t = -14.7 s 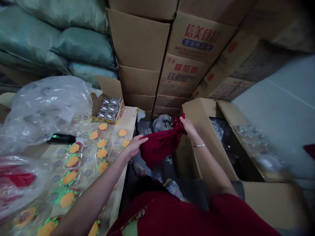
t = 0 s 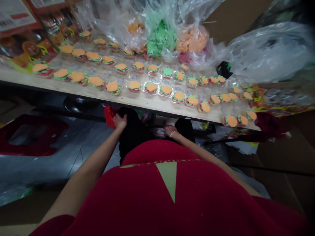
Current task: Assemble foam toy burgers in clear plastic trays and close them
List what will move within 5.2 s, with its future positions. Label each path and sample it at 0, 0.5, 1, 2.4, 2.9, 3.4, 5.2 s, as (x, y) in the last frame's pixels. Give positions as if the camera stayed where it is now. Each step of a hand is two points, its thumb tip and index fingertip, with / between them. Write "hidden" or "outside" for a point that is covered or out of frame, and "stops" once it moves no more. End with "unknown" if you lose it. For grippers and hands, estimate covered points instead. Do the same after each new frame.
left hand: (127, 116)/(119, 113) (132, 118)/(121, 115) (134, 117)/(123, 114) (155, 114)/(155, 107) stops
right hand: (163, 134)/(164, 132) (167, 131)/(164, 130) stops

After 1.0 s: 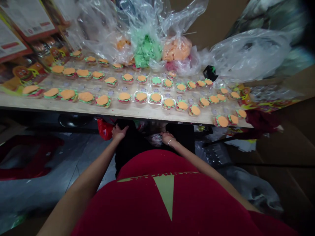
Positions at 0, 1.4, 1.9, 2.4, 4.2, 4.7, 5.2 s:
left hand: (128, 126)/(117, 124) (147, 121)/(147, 115) (148, 120)/(148, 115) (147, 120)/(147, 115) (147, 122)/(147, 115) (148, 120)/(147, 114) (148, 119)/(146, 114)

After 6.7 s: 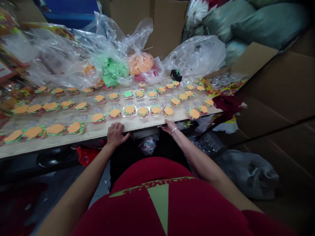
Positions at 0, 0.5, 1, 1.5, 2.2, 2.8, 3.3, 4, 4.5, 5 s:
foam toy burger in clear plastic tray: (98, 119) (98, 119) (98, 119) (98, 119) (98, 119) (98, 119) (97, 121) (104, 131) (112, 129) (120, 131)
left hand: (129, 133)/(124, 129) (129, 135)/(125, 130) (129, 134)/(125, 130) (126, 134)/(124, 131) (103, 126)/(100, 126) (90, 126)/(91, 129) (91, 122)/(91, 126) (97, 128)/(100, 126) (116, 130)/(110, 126) (123, 133)/(119, 127)
right hand: (165, 121)/(165, 121) (165, 121)/(165, 122) (166, 121)/(165, 122) (164, 122)/(164, 125) (127, 126)/(123, 126) (100, 125)/(101, 125) (102, 126)/(102, 126) (110, 135)/(110, 127) (120, 129)/(122, 116) (125, 127)/(126, 123)

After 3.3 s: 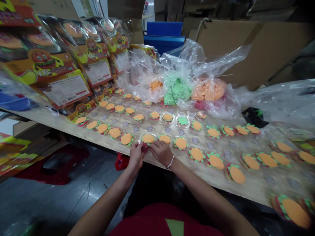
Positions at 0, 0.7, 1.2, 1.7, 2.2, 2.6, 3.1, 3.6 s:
foam toy burger in clear plastic tray: (148, 140) (154, 162) (163, 167) (170, 174) (174, 181) (178, 189) (179, 186) (182, 202)
left hand: (144, 142)/(142, 144) (150, 158)/(152, 152) (169, 176)/(161, 159) (176, 185)/(170, 165) (176, 178)/(174, 171) (178, 182)/(179, 177) (171, 171)/(182, 178) (174, 193)/(176, 187)
right hand: (151, 148)/(150, 148) (158, 172)/(161, 162) (174, 175)/(178, 155) (179, 174)/(179, 165) (184, 181)/(182, 175) (188, 173)/(184, 162) (189, 203)/(184, 187) (193, 196)/(187, 191)

